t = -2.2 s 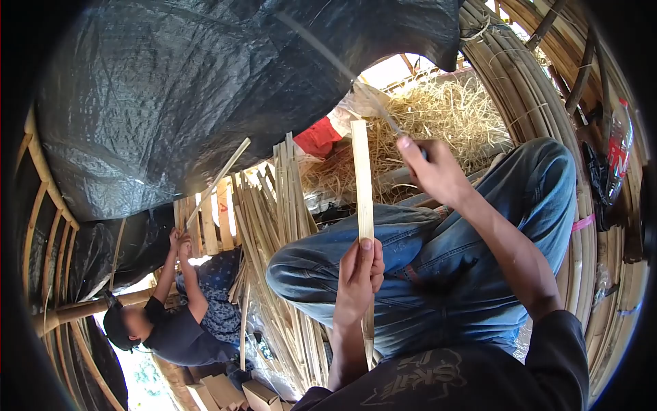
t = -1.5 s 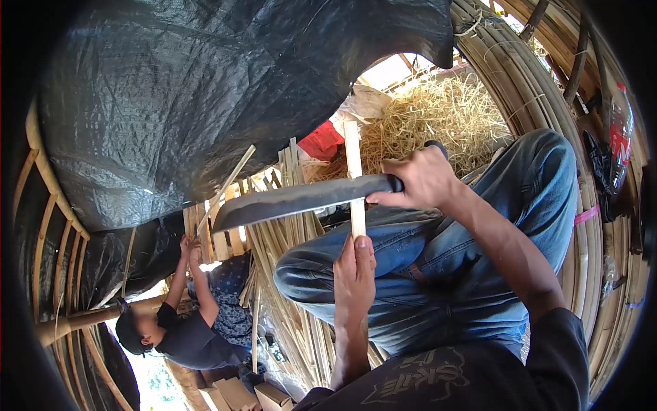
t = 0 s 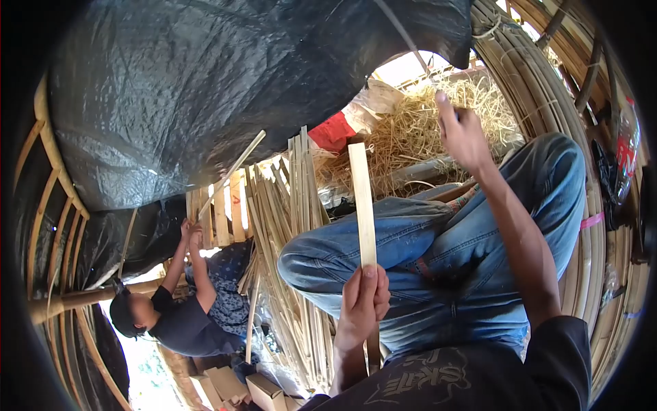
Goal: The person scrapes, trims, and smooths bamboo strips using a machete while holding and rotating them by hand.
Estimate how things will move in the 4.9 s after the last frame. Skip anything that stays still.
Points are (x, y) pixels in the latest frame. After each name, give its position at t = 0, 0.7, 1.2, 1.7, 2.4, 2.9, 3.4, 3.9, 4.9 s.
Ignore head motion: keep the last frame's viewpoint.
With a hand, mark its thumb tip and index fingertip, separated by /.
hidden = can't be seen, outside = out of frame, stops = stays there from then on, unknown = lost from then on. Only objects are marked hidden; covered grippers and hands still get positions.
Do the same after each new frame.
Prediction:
black-handled machete: (413, 49) (409, 54) (331, 214) (425, 55) (433, 82) (442, 73) (371, 107) (438, 87) (378, 110)
flat pale bamboo strip: (369, 257) (374, 262) (376, 231) (366, 271) (392, 247) (394, 241) (385, 240) (389, 237) (397, 234)
left hand: (367, 263)/(378, 284) (374, 270)/(383, 287) (379, 236)/(387, 254) (369, 276)/(378, 292) (392, 257)/(401, 278) (394, 249)/(402, 269) (386, 242)/(396, 259) (391, 240)/(401, 255) (404, 243)/(406, 230)
right hand: (434, 97)/(442, 134) (428, 101)/(442, 123) (378, 221)/(396, 189) (439, 94)/(448, 127) (414, 141)/(403, 143) (428, 115)/(430, 116) (387, 175)/(394, 160) (415, 125)/(415, 138) (400, 176)/(401, 172)

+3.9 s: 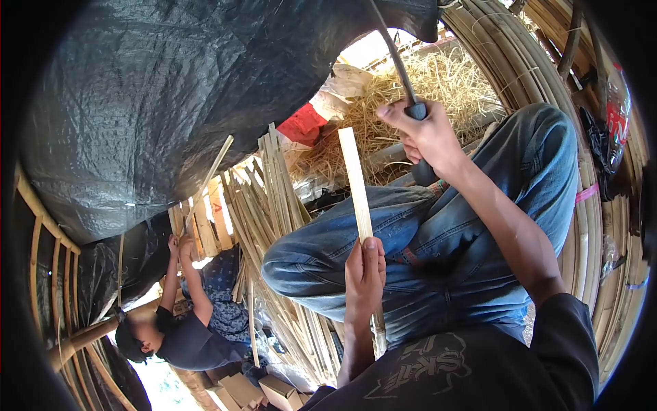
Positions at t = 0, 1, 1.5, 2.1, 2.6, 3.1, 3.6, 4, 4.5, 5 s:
black-handled machete: (400, 67) (335, 103) (352, 87) (359, 92) (367, 87) (418, 63) (294, 158) (302, 153) (300, 183) (308, 182)
flat pale bamboo strip: (366, 236) (374, 234) (365, 230) (369, 229) (376, 227) (372, 229) (362, 229) (361, 245) (354, 240) (347, 246)
left hand: (368, 239)/(382, 253) (383, 241)/(383, 226) (369, 232)/(371, 211) (387, 233)/(368, 206) (390, 231)/(371, 208) (368, 234)/(388, 223) (366, 217)/(369, 204) (359, 221)/(372, 224) (352, 215)/(365, 220) (346, 230)/(358, 239)
right hand: (378, 113)/(382, 126) (368, 172)/(369, 166) (357, 164)/(365, 150) (360, 155)/(365, 158) (369, 148)/(369, 158) (403, 96)/(390, 105) (354, 181)/(371, 160) (360, 177)/(388, 153) (354, 191)/(379, 158) (362, 180)/(391, 146)

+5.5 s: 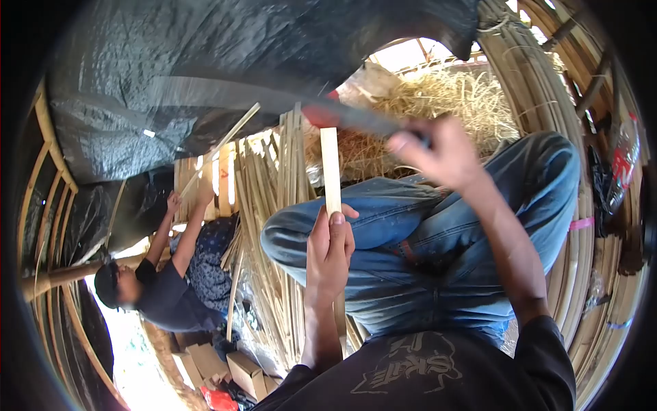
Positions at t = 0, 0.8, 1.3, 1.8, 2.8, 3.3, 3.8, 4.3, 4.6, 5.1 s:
black-handled machete: (328, 111) (370, 65) (329, 171) (323, 138) (435, 72) (457, 73) (449, 76) (449, 68) (446, 69) (451, 63)
flat pale bamboo strip: (335, 226) (343, 234) (358, 221) (362, 217) (399, 214) (410, 215) (406, 214) (408, 213) (406, 217) (411, 214)
left hand: (337, 214)/(354, 221) (344, 225)/(357, 242) (358, 213)/(369, 230) (367, 202)/(377, 219) (400, 215)/(410, 207) (328, 217)/(345, 203) (329, 206)/(321, 197) (296, 143)/(275, 129) (321, 181)/(309, 172) (322, 174)/(310, 159)
right hand: (389, 145)/(399, 135) (413, 109)/(418, 125) (371, 178)/(401, 150) (377, 163)/(396, 158) (409, 118)/(414, 132) (431, 95)/(441, 111) (427, 98)/(428, 112) (429, 96)/(442, 111) (427, 101)/(438, 116) (430, 101)/(438, 116)

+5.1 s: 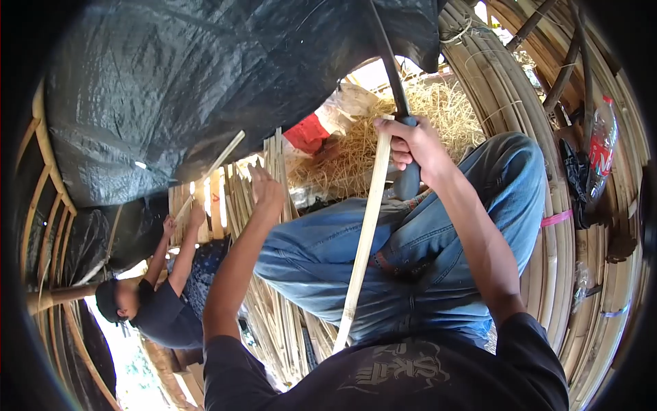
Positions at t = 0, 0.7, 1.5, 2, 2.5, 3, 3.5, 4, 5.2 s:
black-handled machete: (396, 84) (388, 88) (392, 91) (392, 92) (387, 98) (382, 99) (375, 98) (308, 170) (321, 119)
flat pale bamboo strip: (369, 228) (364, 228) (368, 229) (368, 234) (364, 237) (361, 234) (356, 232) (337, 236) (330, 232)
left hand: (300, 196)/(289, 182) (296, 183)/(287, 163) (391, 188)/(390, 166) (353, 200)/(353, 186) (351, 188)/(348, 169) (343, 166)/(337, 146) (366, 182)/(388, 187) (348, 185)/(354, 183) (342, 187)/(351, 182)
right hand: (378, 124)/(388, 136) (371, 128)/(382, 139) (373, 125)/(387, 139) (371, 129)/(381, 141) (369, 133)/(374, 144) (366, 135)/(379, 148) (367, 130)/(380, 146) (341, 184)/(368, 166) (357, 142)/(386, 145)

